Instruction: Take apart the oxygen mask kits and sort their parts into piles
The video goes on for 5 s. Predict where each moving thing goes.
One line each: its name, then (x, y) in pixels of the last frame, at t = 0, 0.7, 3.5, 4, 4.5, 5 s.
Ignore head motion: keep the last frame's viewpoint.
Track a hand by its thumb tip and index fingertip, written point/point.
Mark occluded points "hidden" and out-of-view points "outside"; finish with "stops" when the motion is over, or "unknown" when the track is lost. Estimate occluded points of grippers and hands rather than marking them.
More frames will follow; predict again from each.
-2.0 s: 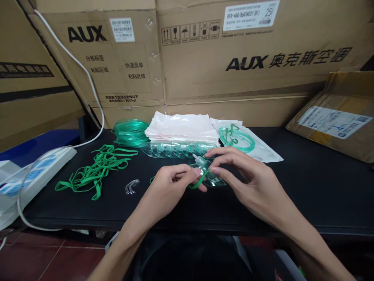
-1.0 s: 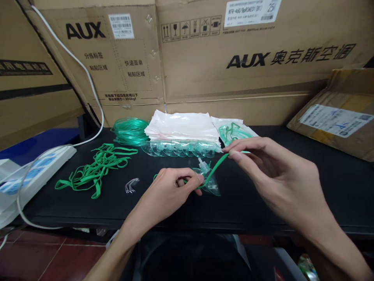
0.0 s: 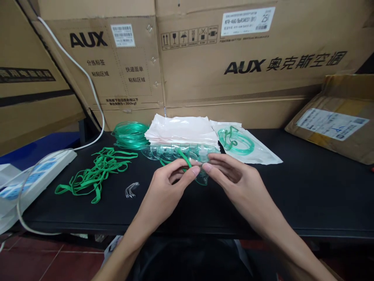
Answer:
clear oxygen mask with green strap: (200, 165) (225, 163) (226, 171) stops
coiled green oxygen tube: hidden hidden (124, 115) (113, 95) (112, 86) (110, 75)
left hand: (199, 167)/(201, 170) (207, 177)/(213, 180) (117, 91)/(121, 88) (109, 74)/(122, 63) unknown
right hand: (201, 164)/(203, 157) (211, 163)/(213, 155) (213, 173)/(210, 169) stops

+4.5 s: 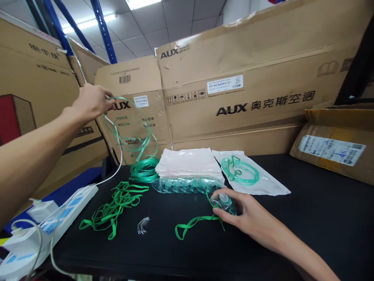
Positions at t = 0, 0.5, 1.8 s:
clear oxygen mask with green strap: (225, 204) (224, 203) (150, 117)
right hand: (212, 207)/(212, 204) (210, 205)/(212, 204) (135, 103)/(134, 106)

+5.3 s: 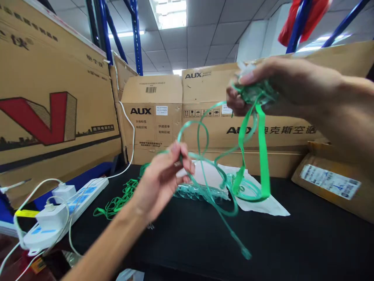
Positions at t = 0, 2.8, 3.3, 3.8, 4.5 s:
clear oxygen mask with green strap: (252, 90) (283, 238) (276, 246) (268, 257) outside
coiled green oxygen tube: (209, 168) (248, 264) (247, 259) (246, 257) (237, 255)
left hand: (184, 146)/(186, 159) (237, 276)/(247, 263) outside/(244, 257) outside/(238, 276) (217, 244)/(218, 234)
right hand: (235, 81)/(238, 93) (264, 230)/(268, 238) unknown

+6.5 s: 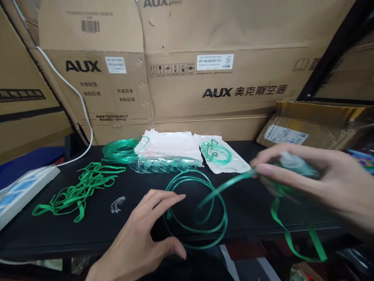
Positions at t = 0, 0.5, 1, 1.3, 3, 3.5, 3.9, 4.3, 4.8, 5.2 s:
clear oxygen mask with green strap: (295, 172) (262, 197) (238, 227) (235, 226) (252, 160) (198, 188) (197, 185) (199, 183) (195, 186) (194, 187)
coiled green oxygen tube: (197, 208) (194, 207) (189, 213) (188, 213) (184, 210) (182, 211) stops
left hand: (187, 236)/(187, 198) (166, 183)/(167, 178) (170, 187)/(177, 189) (178, 188)/(182, 184) (160, 193)/(162, 180) (170, 181)/(173, 179) (174, 181)/(177, 179) (175, 182)/(178, 178) (178, 181)/(181, 180) (174, 180)/(179, 182)
right hand: (244, 166)/(249, 170) (231, 195)/(229, 193) (230, 233)/(219, 242) (215, 226)/(210, 232) (231, 167)/(233, 155) (191, 186)/(187, 184) (188, 187)/(186, 183) (187, 183)/(188, 180) (189, 183)/(187, 183) (186, 185)/(192, 195)

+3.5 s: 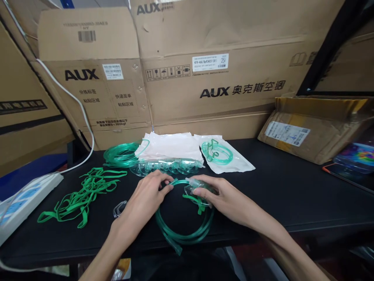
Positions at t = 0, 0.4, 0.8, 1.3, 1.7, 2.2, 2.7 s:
left hand: (171, 183)/(174, 181) (175, 184)/(178, 181) (175, 185)/(179, 181) (178, 184)/(181, 183) (175, 183)/(180, 185) (173, 185)/(179, 192) (175, 186)/(181, 186)
right hand: (191, 188)/(188, 186) (188, 189)/(187, 186) (188, 186)/(189, 182) (189, 186)/(188, 186) (186, 188)/(193, 198) (184, 190)/(184, 187) (185, 188)/(190, 195)

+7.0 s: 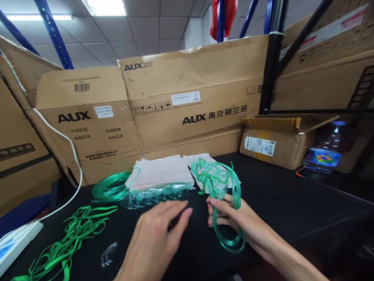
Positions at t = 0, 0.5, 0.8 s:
coiled green oxygen tube: (227, 209) (233, 213) (233, 213)
left hand: (190, 209)/(192, 202) (188, 174)/(182, 171) (182, 175)/(178, 172)
right hand: (209, 198)/(209, 205) (214, 201)/(214, 211) (215, 200)/(214, 210)

